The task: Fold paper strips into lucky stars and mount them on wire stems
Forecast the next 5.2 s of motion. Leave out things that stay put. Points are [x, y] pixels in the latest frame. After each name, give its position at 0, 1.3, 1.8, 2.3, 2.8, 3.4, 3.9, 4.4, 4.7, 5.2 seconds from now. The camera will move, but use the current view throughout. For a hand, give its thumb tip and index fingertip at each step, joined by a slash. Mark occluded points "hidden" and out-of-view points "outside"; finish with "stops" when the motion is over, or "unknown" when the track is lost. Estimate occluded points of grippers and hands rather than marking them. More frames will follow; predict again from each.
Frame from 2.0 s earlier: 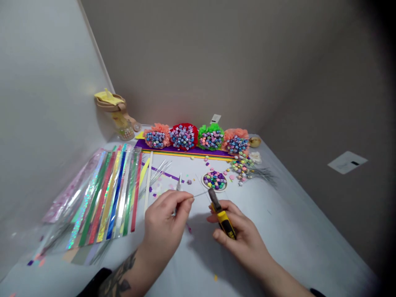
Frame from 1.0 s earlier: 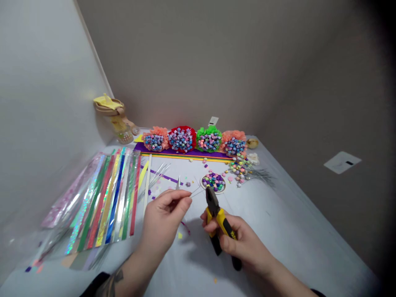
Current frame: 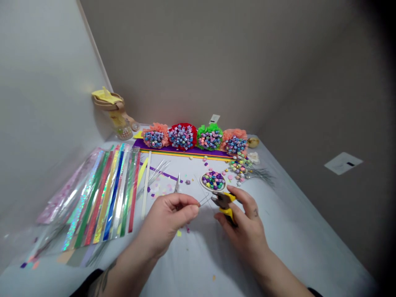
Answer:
yellow and black pliers: [227, 207] [233, 207] [233, 212] [231, 214] [231, 217] [232, 224] [234, 204] [217, 226] stops
thin silver wire stem: [205, 200] [208, 212] [211, 222] [210, 221] [208, 222] [207, 225] [202, 196] [211, 212] [206, 207] [207, 208]
left hand: [198, 209]/[198, 207] [198, 218]/[199, 217] [200, 231]/[199, 228] [200, 233]/[200, 228] [198, 234]/[200, 229] [196, 234]/[199, 231] [196, 206]/[196, 201] [208, 217]/[206, 216] [201, 211]/[205, 210] [203, 209]/[205, 213]
right hand: [221, 211]/[220, 207] [228, 213]/[226, 209] [229, 212]/[224, 206] [230, 216]/[223, 210] [231, 219]/[226, 219] [233, 227]/[229, 232] [227, 218]/[226, 212] [221, 213]/[216, 204] [233, 198]/[232, 204] [214, 210]/[206, 208]

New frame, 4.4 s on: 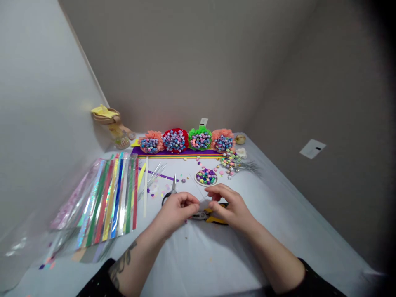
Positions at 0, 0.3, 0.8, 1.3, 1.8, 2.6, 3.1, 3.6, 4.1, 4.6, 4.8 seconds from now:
thin silver wire stem: [203, 201] [199, 199] [201, 200] [229, 170] [230, 167] [255, 163] [248, 164] [207, 186] [201, 200] [203, 205] [204, 205]
shiny blue paper star: hidden hidden hidden hidden hidden hidden hidden [200, 185] [194, 192] [198, 197] [198, 196]
left hand: [201, 205]/[200, 206] [196, 202]/[199, 202] [197, 201]/[199, 205] [208, 183]/[211, 183] [209, 178]/[209, 178] [213, 175]/[212, 177] [218, 178]/[216, 176] [202, 184]/[200, 183] [197, 193]/[194, 191] [200, 198]/[197, 196] [200, 197]/[198, 195]
right hand: [211, 201]/[206, 194] [221, 187]/[221, 193] [207, 200]/[200, 200] [235, 175]/[228, 172] [235, 172]/[229, 171] [262, 165]/[257, 163] [254, 167]/[251, 165] [208, 185]/[207, 181] [204, 203]/[206, 209] [209, 207]/[212, 213] [209, 208]/[212, 213]

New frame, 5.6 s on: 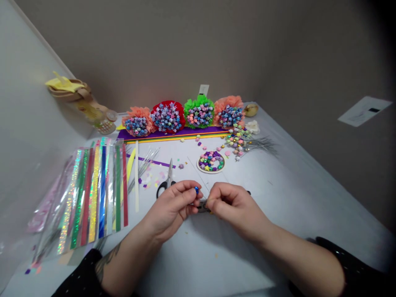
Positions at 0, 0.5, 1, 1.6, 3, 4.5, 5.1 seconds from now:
left hand: [199, 191]/[198, 188] [200, 193]/[198, 189] [200, 193]/[198, 189] [197, 197]/[201, 195] [197, 192]/[196, 188] [204, 200]/[202, 196] [202, 199]/[199, 194]
right hand: [210, 203]/[215, 211] [210, 204]/[214, 210] [210, 204]/[214, 210] [217, 210]/[220, 222] [207, 204]/[211, 211] stops

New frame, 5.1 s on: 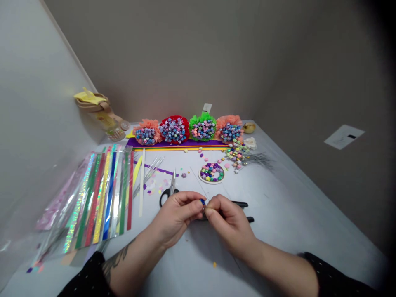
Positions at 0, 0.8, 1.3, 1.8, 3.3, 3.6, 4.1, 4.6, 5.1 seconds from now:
thin silver wire stem: [205, 208] [203, 202] [209, 205] [202, 208] [254, 156] [253, 157] hidden hidden hidden
shiny blue paper star: [202, 202] [196, 194] [205, 205] [206, 205] [244, 153] [244, 154] hidden hidden hidden
thin silver wire stem: hidden hidden hidden hidden [198, 199] [198, 199] [195, 197] [193, 191] [190, 186]
left hand: [205, 204]/[202, 200] [201, 197]/[198, 194] [195, 202]/[202, 196] [197, 208]/[205, 207] [190, 201]/[190, 201] [191, 201]/[189, 203] [189, 196]/[189, 198] [187, 194]/[190, 194] [186, 188]/[185, 188]
right hand: [208, 209]/[212, 219] [208, 210]/[211, 215] [212, 209]/[215, 210] [203, 213]/[203, 204] [258, 157]/[251, 155] [261, 158]/[256, 155] [203, 196]/[198, 192] [219, 182]/[214, 186] [224, 180]/[219, 184]

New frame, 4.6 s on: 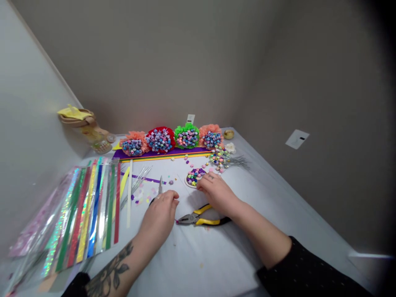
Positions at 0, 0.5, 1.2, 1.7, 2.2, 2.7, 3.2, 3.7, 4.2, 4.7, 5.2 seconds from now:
thin silver wire stem: [180, 197] [177, 193] [187, 197] [212, 164] [213, 163] [200, 182] [187, 204] [180, 194] [185, 201] stops
shiny blue paper star: hidden hidden hidden hidden hidden [198, 179] [186, 205] [172, 196] [179, 201] stops
left hand: [174, 201]/[177, 200] [172, 195]/[172, 195] [181, 196]/[181, 202] [196, 177]/[196, 180] [200, 179]/[196, 175] [198, 181]/[200, 188] [190, 204]/[189, 206] [172, 195]/[174, 194] [180, 200]/[181, 198] stops
right hand: [203, 186]/[199, 191] [208, 184]/[203, 189] [193, 196]/[188, 196] [220, 169]/[214, 168] [220, 168]/[214, 167] [206, 181]/[202, 183] [195, 203]/[187, 205] [188, 195]/[184, 196] [193, 201]/[188, 206] stops

